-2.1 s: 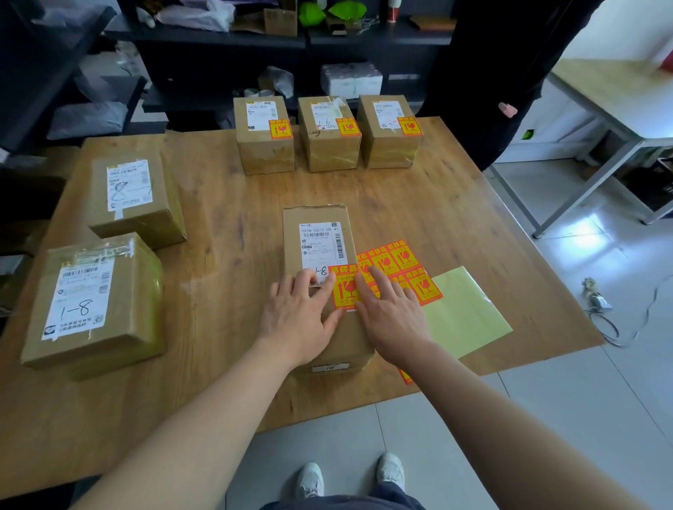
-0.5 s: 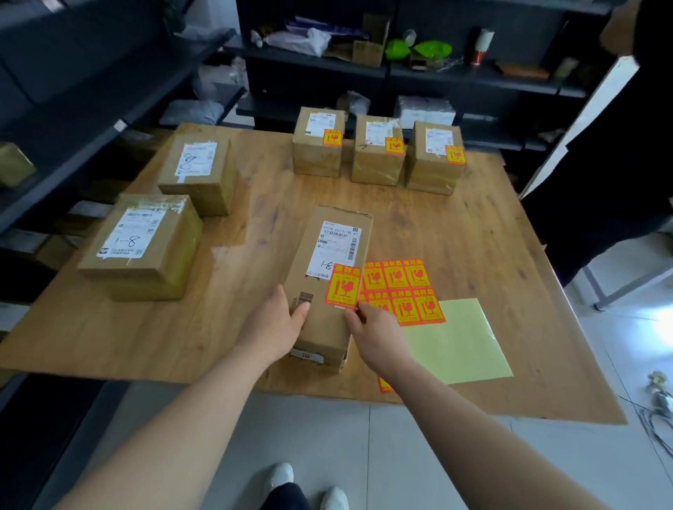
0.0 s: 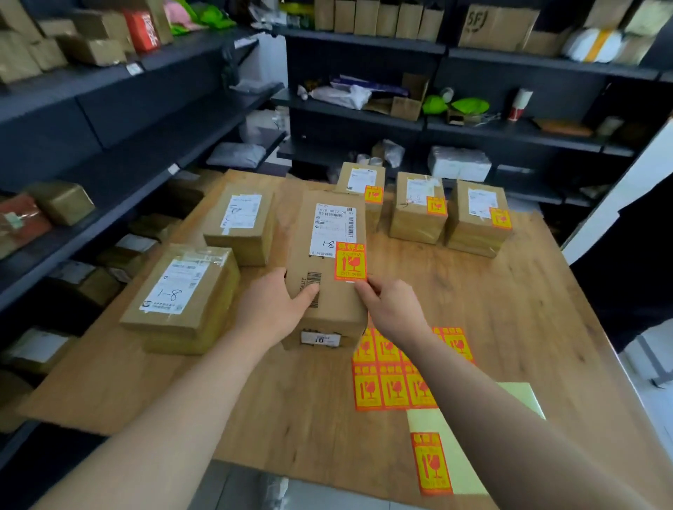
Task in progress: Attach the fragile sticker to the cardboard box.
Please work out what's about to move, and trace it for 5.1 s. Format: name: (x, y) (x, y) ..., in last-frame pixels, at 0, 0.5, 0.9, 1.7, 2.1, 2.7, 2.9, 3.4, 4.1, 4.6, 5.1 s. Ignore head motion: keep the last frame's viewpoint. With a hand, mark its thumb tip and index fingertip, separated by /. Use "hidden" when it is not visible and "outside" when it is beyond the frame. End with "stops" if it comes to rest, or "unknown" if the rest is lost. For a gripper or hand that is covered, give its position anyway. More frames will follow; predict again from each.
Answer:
long cardboard box with white labels: (329, 265) (302, 173) (305, 178) (307, 189) stops
cardboard box marked 8: (242, 221) (242, 221) (242, 221) (242, 221) (244, 221) (240, 178) (259, 179) (319, 315) (319, 344) stops
left hand: (316, 280)/(299, 276) (288, 172)/(279, 177) (293, 172)/(286, 177) (261, 186)/(255, 180) (220, 229)/(214, 232) (213, 187)/(206, 192) (230, 192)/(214, 198) (292, 338)/(275, 338) (299, 374)/(285, 355) (420, 443)/(417, 405) (425, 467)/(416, 406)
right hand: (359, 278)/(356, 291) (319, 173)/(320, 189) (320, 173)/(322, 188) (291, 186)/(297, 189) (263, 228)/(269, 230) (253, 188)/(265, 195) (274, 191)/(286, 199) (343, 336)/(355, 339) (377, 382)/(377, 362) (446, 441)/(442, 425) (437, 445)/(436, 428)

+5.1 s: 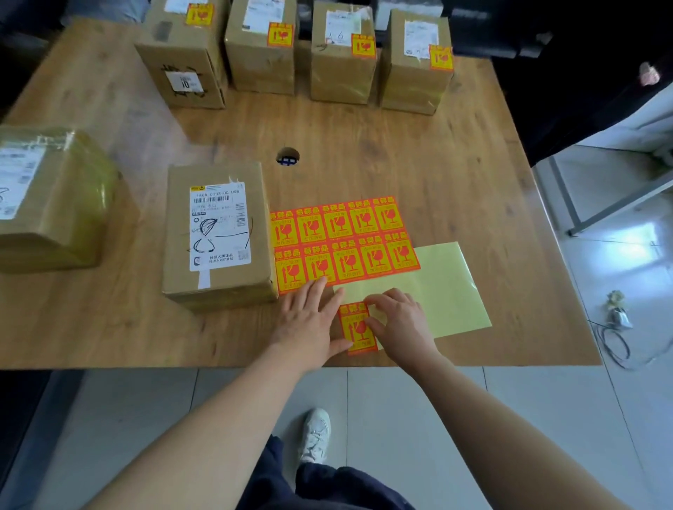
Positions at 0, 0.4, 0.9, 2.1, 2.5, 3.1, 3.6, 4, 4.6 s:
red and yellow fragile sticker: (357, 328) (357, 328) (358, 329) (376, 282) (315, 280) (250, 249) stops
pale yellow backing sheet: (426, 292) (426, 292) (425, 292) (408, 310) (404, 293) stops
left hand: (352, 334)/(342, 281) (351, 333)/(342, 282) (354, 340)/(343, 282) (349, 345)/(338, 279) (287, 266)/(293, 286) (230, 249)/(232, 264) (235, 249)/(229, 256) (234, 248)/(229, 259) (236, 254)/(228, 261)
right hand: (364, 312)/(364, 299) (366, 312)/(365, 304) (365, 300)/(365, 304) (401, 258)/(403, 271) (334, 245)/(336, 256) (270, 245)/(275, 259) (268, 244)/(272, 267) stops

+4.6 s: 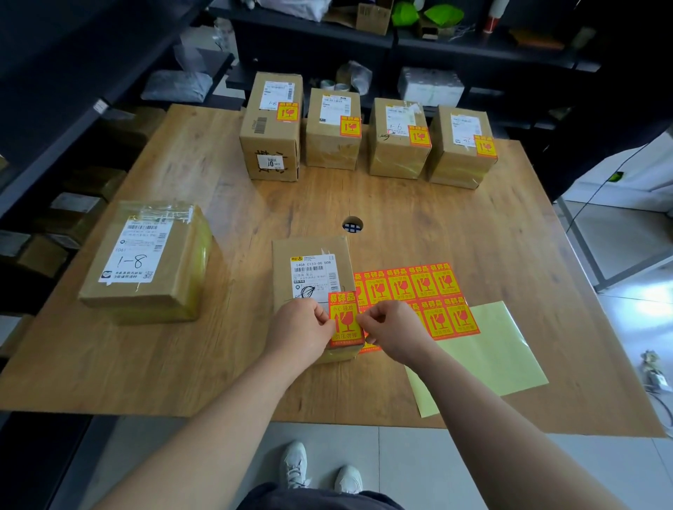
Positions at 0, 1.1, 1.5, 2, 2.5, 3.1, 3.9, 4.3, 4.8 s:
cardboard box marked 8: (312, 290) (312, 290) (312, 290) (312, 290) (316, 299) (254, 172) (190, 108) (201, 122) (203, 126)
red and yellow fragile sticker: (345, 319) (343, 320) (343, 320) (342, 319) (346, 315) (283, 176) (198, 102) (207, 116) (210, 122)
left hand: (332, 318)/(327, 325) (335, 327)/(332, 289) (337, 327)/(330, 286) (326, 335)/(320, 300) (305, 335)/(285, 327) (236, 194)/(221, 186) (162, 103)/(156, 106) (174, 119)/(169, 121) (171, 116)/(161, 115)
right hand: (357, 312)/(359, 326) (353, 317)/(350, 284) (354, 326)/(348, 292) (356, 331)/(352, 297) (357, 323)/(359, 333) (294, 180)/(294, 193) (203, 101)/(209, 120) (214, 119)/(218, 131) (212, 122)/(216, 125)

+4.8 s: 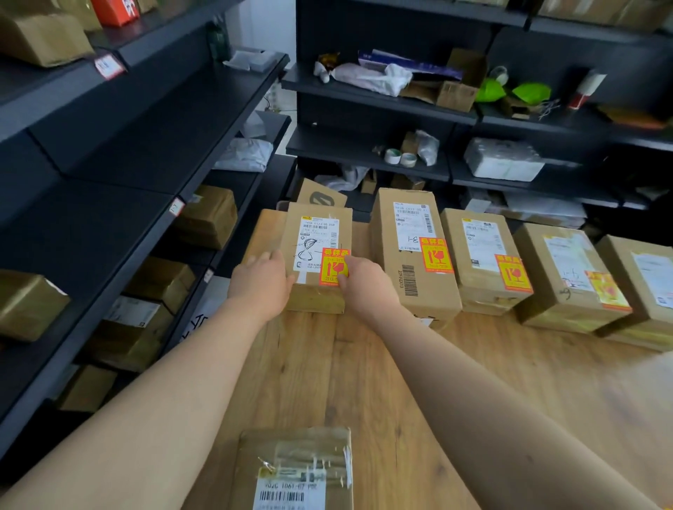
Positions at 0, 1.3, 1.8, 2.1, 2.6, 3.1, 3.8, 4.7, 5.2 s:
taped cardboard box marked 1-8: (294, 473) outside outside outside outside stops
left hand: (294, 269)/(279, 263) outside outside outside outside outside outside outside outside
right hand: (343, 273)/(344, 272) outside outside outside outside outside outside outside outside

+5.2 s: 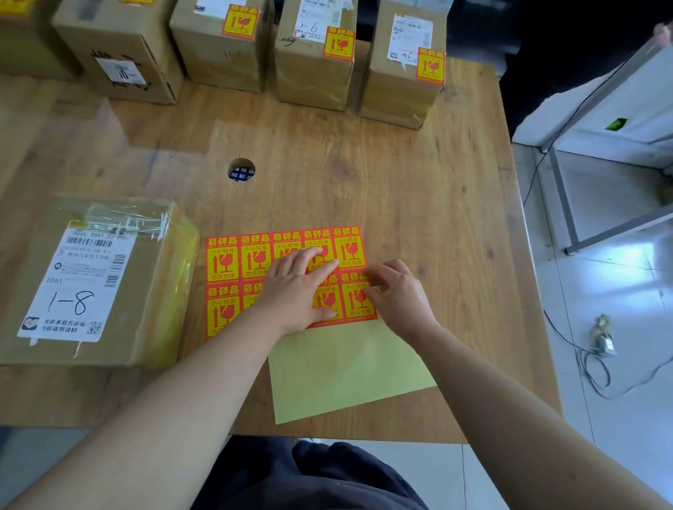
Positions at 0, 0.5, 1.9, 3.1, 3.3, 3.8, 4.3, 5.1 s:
right hand: (363, 287)/(360, 269) (365, 288)/(364, 283) (365, 290)/(364, 285) (369, 290)/(373, 277) (369, 273)/(369, 272) (370, 272)/(370, 278) (368, 277)/(370, 266) (346, 279)/(338, 267)

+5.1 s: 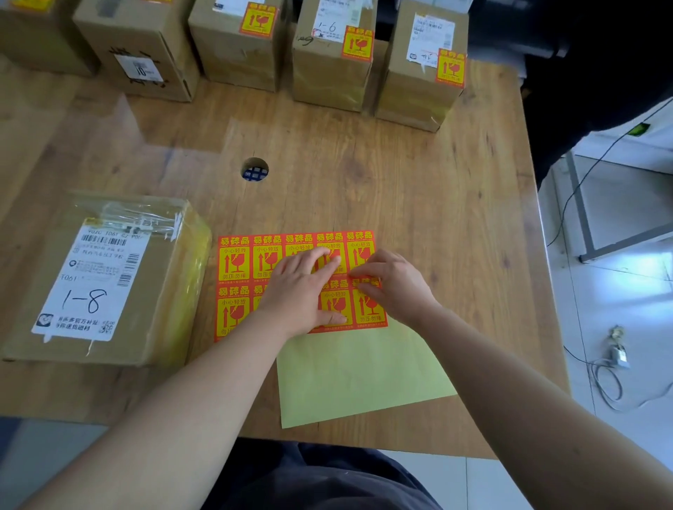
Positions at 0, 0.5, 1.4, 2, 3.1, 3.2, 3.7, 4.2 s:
red and yellow fragile sticker: (368, 303) (368, 303) (368, 303) (368, 304) (374, 303) (386, 304) (407, 307) (341, 285)
left hand: (351, 313)/(340, 249) (350, 313)/(340, 249) (350, 313)/(341, 248) (348, 312)/(341, 249) (348, 312)/(341, 249) (349, 312)/(341, 248) (405, 293)/(391, 286) (327, 274)/(324, 282)
right hand: (357, 283)/(350, 271) (358, 287)/(349, 276) (357, 283)/(353, 276) (347, 268)/(347, 270) (393, 289)/(388, 289) (407, 288)/(400, 290) (430, 275)/(420, 276) (391, 261)/(383, 271)

